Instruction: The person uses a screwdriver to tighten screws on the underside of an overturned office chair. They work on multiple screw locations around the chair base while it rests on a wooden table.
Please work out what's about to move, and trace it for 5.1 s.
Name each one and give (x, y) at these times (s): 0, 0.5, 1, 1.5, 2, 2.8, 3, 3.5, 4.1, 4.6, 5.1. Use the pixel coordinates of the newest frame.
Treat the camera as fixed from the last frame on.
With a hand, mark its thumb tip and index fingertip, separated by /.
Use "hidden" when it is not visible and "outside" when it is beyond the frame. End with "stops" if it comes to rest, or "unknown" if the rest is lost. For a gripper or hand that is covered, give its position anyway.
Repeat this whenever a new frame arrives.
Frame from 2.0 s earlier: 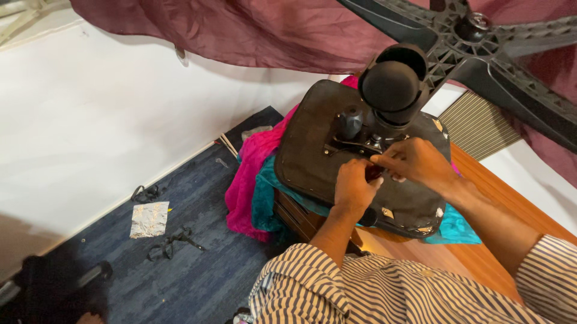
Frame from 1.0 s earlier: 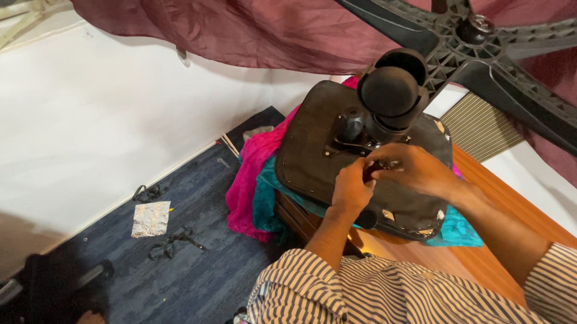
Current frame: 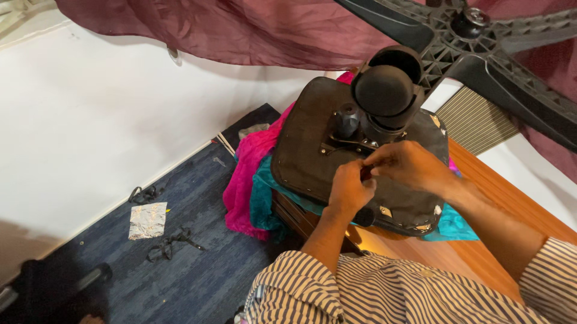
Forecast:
left hand: (375, 179)/(372, 166) (374, 180)/(370, 168) (375, 182)/(367, 171) (375, 179)/(369, 169) (378, 180)/(372, 172) (373, 184)/(363, 170) (376, 182)/(368, 168) (373, 182)/(367, 167) (372, 182)/(362, 173) (368, 184)/(366, 170) (367, 185)/(359, 175)
right hand: (369, 170)/(363, 161) (372, 168)/(373, 158) (371, 172)/(372, 165) (367, 164)/(381, 168) (372, 172)/(375, 163) (366, 171)/(371, 160) (367, 175)/(364, 162) (367, 179)/(361, 164) (368, 172)/(371, 162) (368, 174)/(363, 159) (362, 175)/(357, 165)

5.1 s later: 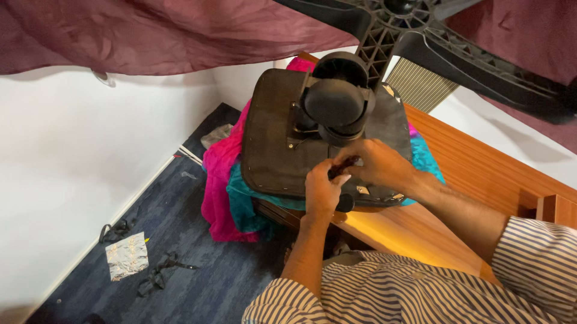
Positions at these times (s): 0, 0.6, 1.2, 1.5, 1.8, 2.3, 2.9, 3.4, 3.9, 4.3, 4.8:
left hand: (349, 175)/(338, 167) (347, 171)/(338, 162) (348, 174)/(338, 157) (346, 172)/(336, 166) (345, 174)/(338, 167) (346, 175)/(337, 163) (345, 176)/(337, 167) (339, 180)/(334, 175) (327, 181)/(323, 183) (329, 185)/(326, 188) (323, 186)/(322, 185)
right hand: (343, 171)/(335, 161) (342, 163)/(351, 157) (342, 177)/(329, 163) (345, 175)/(332, 169) (342, 174)/(334, 165) (340, 172)/(333, 156) (342, 177)/(337, 164) (339, 162)/(341, 151) (343, 167)/(332, 157) (335, 157)/(338, 145) (336, 154)/(342, 154)

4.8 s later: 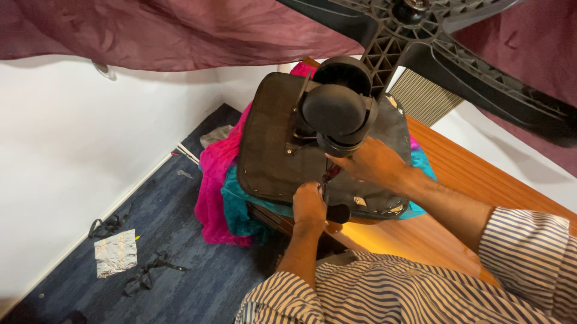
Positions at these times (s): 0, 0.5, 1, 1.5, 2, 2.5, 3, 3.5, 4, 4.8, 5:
screwdriver with dark red handle: (331, 173) (332, 174) (329, 174) (330, 179) (330, 174) (330, 172) (333, 173) (333, 173) (336, 173) (343, 174) (343, 177)
left hand: (318, 192)/(318, 190) (321, 190)/(320, 188) (323, 191)/(320, 188) (325, 188)/(320, 193) (324, 192)/(321, 192) (326, 187)/(321, 191) (329, 190)/(321, 192) (327, 188)/(322, 190) (340, 184)/(325, 186) (345, 181)/(338, 168) (355, 184)/(341, 175)
right hand: (333, 159)/(339, 159) (333, 160)/(345, 163) (337, 173)/(330, 170) (339, 184)/(328, 178) (335, 182)/(324, 165) (333, 178)/(321, 161) (339, 179)/(332, 163) (333, 167)/(332, 157) (336, 156)/(351, 173) (346, 183)/(336, 169) (347, 175)/(349, 173)

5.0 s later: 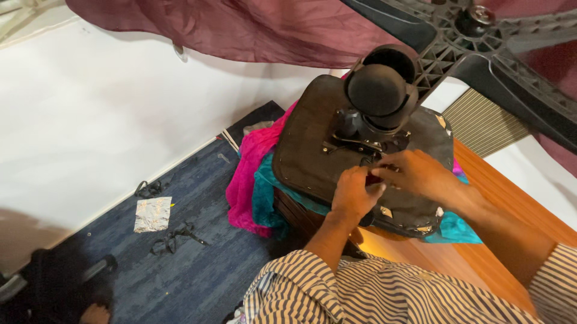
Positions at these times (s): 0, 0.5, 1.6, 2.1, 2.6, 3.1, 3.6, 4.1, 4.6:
screwdriver with dark red handle: (373, 177) (362, 175) (362, 184) (364, 175) (360, 178) (359, 178) (361, 179) stops
left hand: (384, 186)/(372, 176) (364, 187)/(360, 176) (366, 186)/(363, 177) (365, 184)/(360, 176) (363, 181)/(358, 171) (365, 185)/(356, 174) (369, 186)/(362, 174) stops
right hand: (377, 174)/(380, 173) (366, 175)/(365, 165) (361, 182)/(371, 180) (370, 179)/(359, 164) (359, 162)/(381, 188) (371, 182)/(360, 175) (366, 175)/(364, 170) (366, 177)/(360, 166) (368, 180)/(362, 169)

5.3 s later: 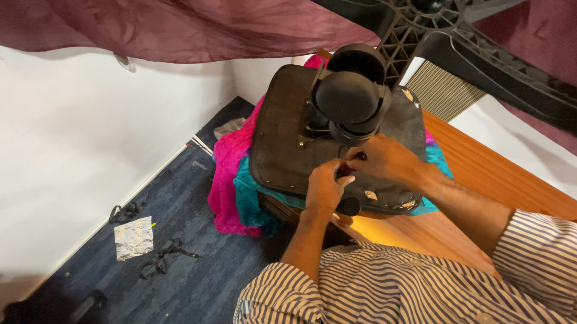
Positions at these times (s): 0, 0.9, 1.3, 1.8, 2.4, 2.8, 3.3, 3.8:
left hand: (353, 179)/(348, 166) (352, 177)/(342, 164) (352, 176)/(346, 163) (350, 176)/(346, 167) (355, 167)/(345, 160) (354, 174)/(351, 158) (360, 171)/(349, 160) (356, 170)/(352, 159)
right hand: (350, 165)/(347, 160) (346, 173)/(340, 162) (350, 175)/(336, 169) (350, 168)/(338, 152) (348, 164)/(346, 151) (350, 170)/(341, 157) (355, 159)/(362, 158) (351, 160)/(360, 159)

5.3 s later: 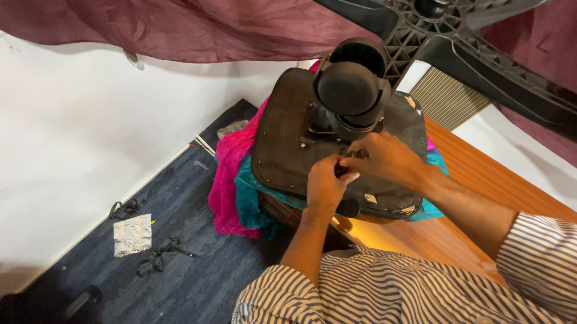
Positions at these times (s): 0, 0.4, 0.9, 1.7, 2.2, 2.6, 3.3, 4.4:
right hand: (348, 164)/(352, 156) (349, 164)/(352, 153) (350, 165)/(351, 157) (360, 168)/(364, 157) (357, 166)/(356, 154) (359, 160)/(359, 152) (362, 169)/(364, 161) (347, 167)/(354, 159)

